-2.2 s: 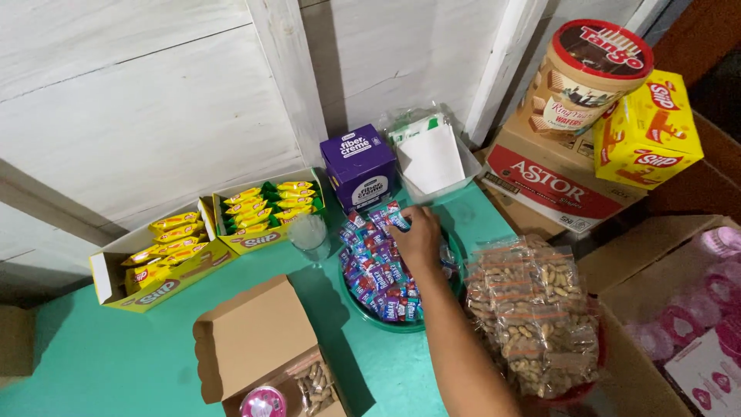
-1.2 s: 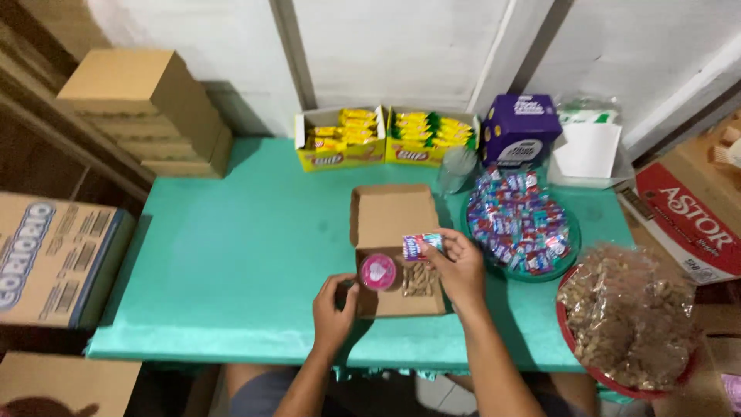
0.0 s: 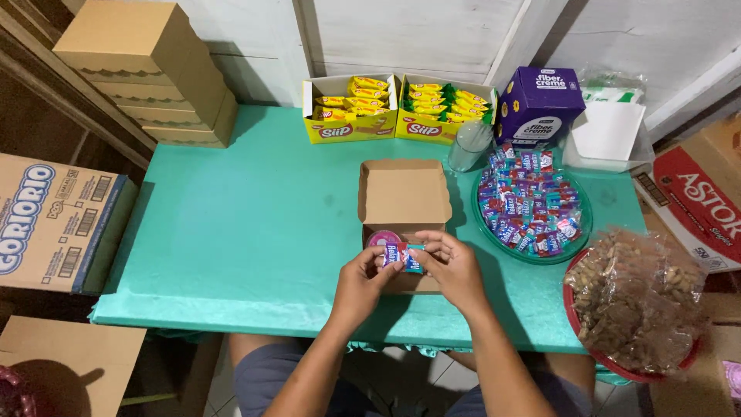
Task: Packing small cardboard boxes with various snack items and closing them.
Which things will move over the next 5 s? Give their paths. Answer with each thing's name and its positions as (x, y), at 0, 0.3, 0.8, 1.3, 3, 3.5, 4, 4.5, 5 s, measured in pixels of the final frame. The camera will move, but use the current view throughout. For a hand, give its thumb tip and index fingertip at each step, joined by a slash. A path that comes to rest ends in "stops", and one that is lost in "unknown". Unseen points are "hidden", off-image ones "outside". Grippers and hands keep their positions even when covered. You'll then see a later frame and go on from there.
brown cardboard snack box with hinged lid: (404, 224) (404, 224) (406, 223) (405, 224) (386, 221) stops
purple and teal candy packet: (402, 257) (409, 259) (416, 267) (409, 280) hidden hidden hidden (397, 285) (397, 285)
yellow Siip snack packet: hidden hidden hidden hidden hidden (351, 79) (348, 61) (377, 203) (383, 245)
left hand: (400, 266)/(394, 250) (404, 272)/(398, 261) (367, 256)/(359, 246) (367, 257)/(359, 277) (330, 250)/(333, 244) unknown
right hand: (410, 254)/(417, 235) (411, 271)/(405, 246) (418, 273)/(417, 266) (422, 278)/(420, 273) (367, 99)/(366, 89) (353, 79)/(351, 73) (358, 59)/(358, 51) (399, 196)/(403, 180) (407, 255)/(407, 238)

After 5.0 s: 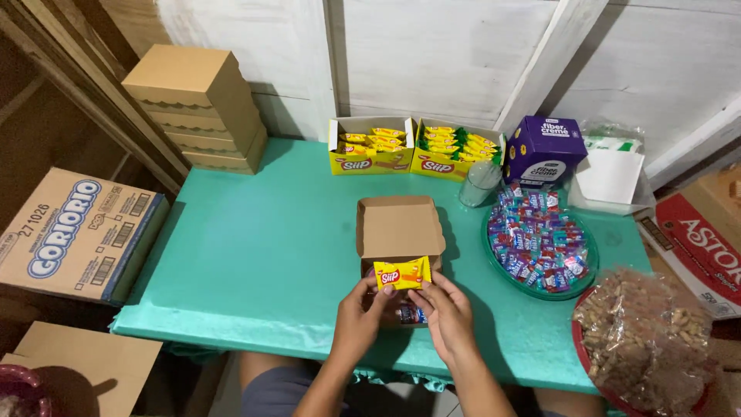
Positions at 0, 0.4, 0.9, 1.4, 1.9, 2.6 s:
yellow Siip snack packet: (402, 273) (403, 284) (401, 288) (401, 292) (396, 313) (385, 317)
left hand: (389, 288)/(392, 283) (384, 291)/(379, 296) (372, 282)/(376, 281) (374, 278)/(376, 284) (364, 288)/(360, 275) (365, 291)/(362, 280)
right hand: (424, 284)/(423, 269) (429, 286)/(424, 280) (424, 286)/(422, 281) (427, 281)/(423, 279) (401, 305)/(404, 300) (394, 311)/(400, 312)

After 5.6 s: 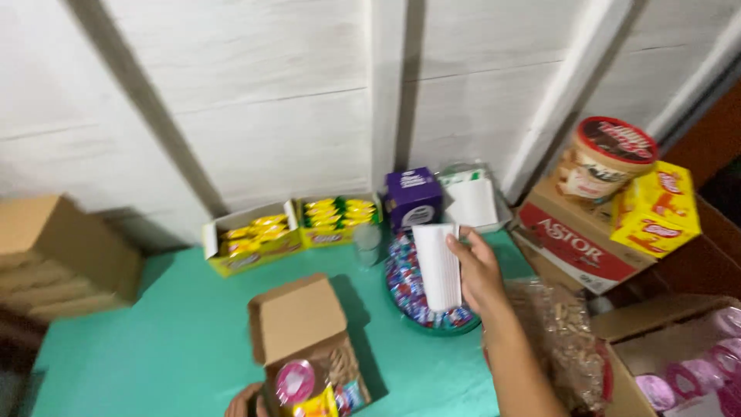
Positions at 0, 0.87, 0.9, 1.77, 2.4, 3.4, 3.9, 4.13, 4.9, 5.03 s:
white paper napkin: (438, 266) (319, 383) (318, 383) (302, 396) (303, 396) (303, 400) (305, 404) (318, 412) (300, 411) (309, 410)
left hand: (258, 394)/(261, 385) (298, 404)/(303, 384) (296, 405)/(302, 385) (287, 402)/(301, 386) (297, 404)/(302, 385) (296, 411)/(295, 385) (299, 414)/(300, 391) outside/(313, 401) (283, 404)/(279, 393) (290, 404)/(287, 387)
right hand: (449, 239)/(452, 236) (342, 365)/(348, 339) (341, 369)/(346, 342) (335, 400)/(318, 396) (344, 401)/(329, 371) (347, 393)/(342, 399) (344, 402)/(343, 405) (329, 403)/(337, 408) (324, 409)/(325, 403) outside/(324, 416)

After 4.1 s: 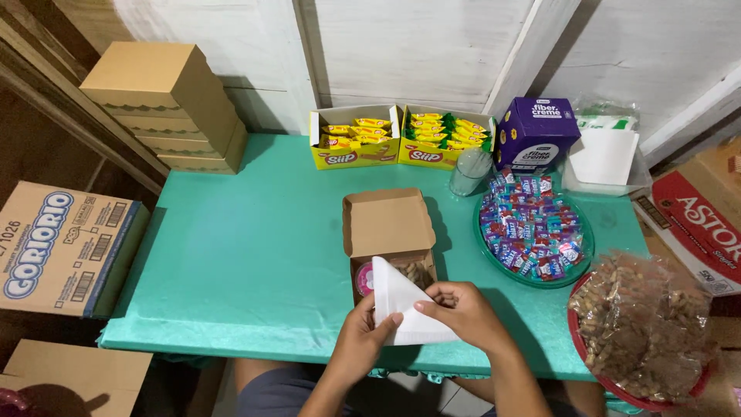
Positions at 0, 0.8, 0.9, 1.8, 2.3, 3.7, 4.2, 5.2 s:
white paper napkin: (404, 308) (388, 302) (395, 304) (395, 276) (391, 281) (401, 310) (396, 305) (393, 306)
left hand: (399, 315)/(399, 297) (376, 291)/(372, 281) (383, 294)/(379, 279) (366, 295)/(374, 293) (351, 301)/(358, 288) (387, 289)/(397, 295) stops
right hand: (416, 304)/(422, 310) (408, 307)/(408, 303) (404, 317)/(405, 314) (418, 293)/(415, 288) (431, 291)/(425, 286) (431, 306)/(419, 292) (422, 308)/(409, 293) (414, 313)/(424, 279)

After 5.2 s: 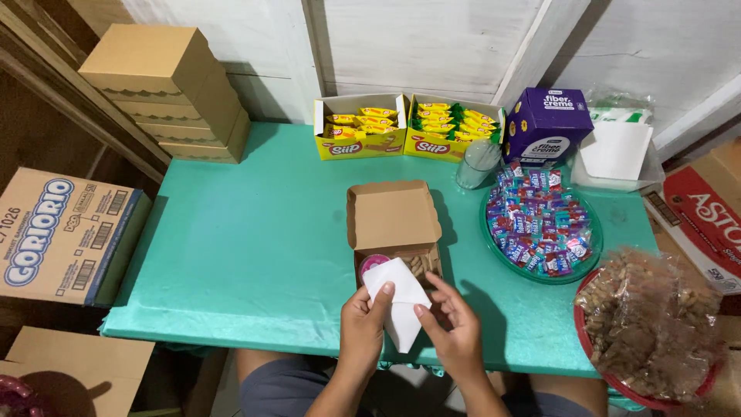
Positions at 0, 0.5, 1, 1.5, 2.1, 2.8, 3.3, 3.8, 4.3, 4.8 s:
white paper napkin: (397, 301) (393, 304) (396, 303) (398, 304) (395, 298) (393, 295) (394, 295) (405, 282) stops
left hand: (389, 285)/(399, 287) (387, 286)/(393, 280) (391, 288)/(394, 279) (396, 296)/(401, 288) (381, 298)/(397, 281) (397, 287)/(397, 284) (403, 289)/(398, 278) (403, 294)/(403, 293) (397, 288)/(404, 295) (406, 302)/(410, 295)
right hand: (419, 308)/(429, 274) (421, 304)/(418, 299) (434, 317)/(426, 289) (427, 321)/(418, 312) (421, 304)/(421, 293) (426, 302)/(417, 301) (416, 308)/(414, 298) (422, 292)/(420, 284) (429, 288)/(425, 287) (429, 288)/(426, 288)

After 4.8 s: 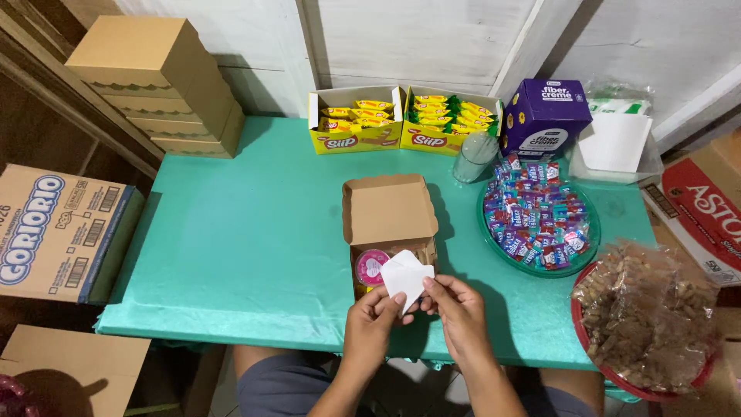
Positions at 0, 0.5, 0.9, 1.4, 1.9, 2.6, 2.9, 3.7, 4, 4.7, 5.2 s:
brown cardboard snack box with hinged lid: (390, 239) (390, 239) (392, 244) (391, 241) (391, 240) (394, 240) (395, 240) (400, 276) stops
white paper napkin: (405, 278) (409, 285) (399, 246) (388, 250) (386, 247) (392, 247) (392, 247) hidden hidden hidden hidden
left hand: (403, 297)/(407, 290) (387, 291)/(391, 280) (351, 264)/(340, 244) (354, 266)/(345, 248) (353, 266)/(346, 248) (347, 201)/(348, 201) (347, 209)/(345, 194) (350, 301)/(357, 273) (354, 326)/(358, 297) (350, 313)/(351, 299) (353, 317)/(358, 302)
right hand: (426, 282)/(423, 282) (426, 288)/(425, 280) (413, 253)/(412, 244) (401, 246)/(395, 248) (394, 251)/(385, 241) (424, 192)/(429, 191) (427, 202)/(434, 191) (456, 294)/(448, 257) (451, 309)/(449, 278) (446, 301)/(449, 283) (440, 304)/(442, 288)

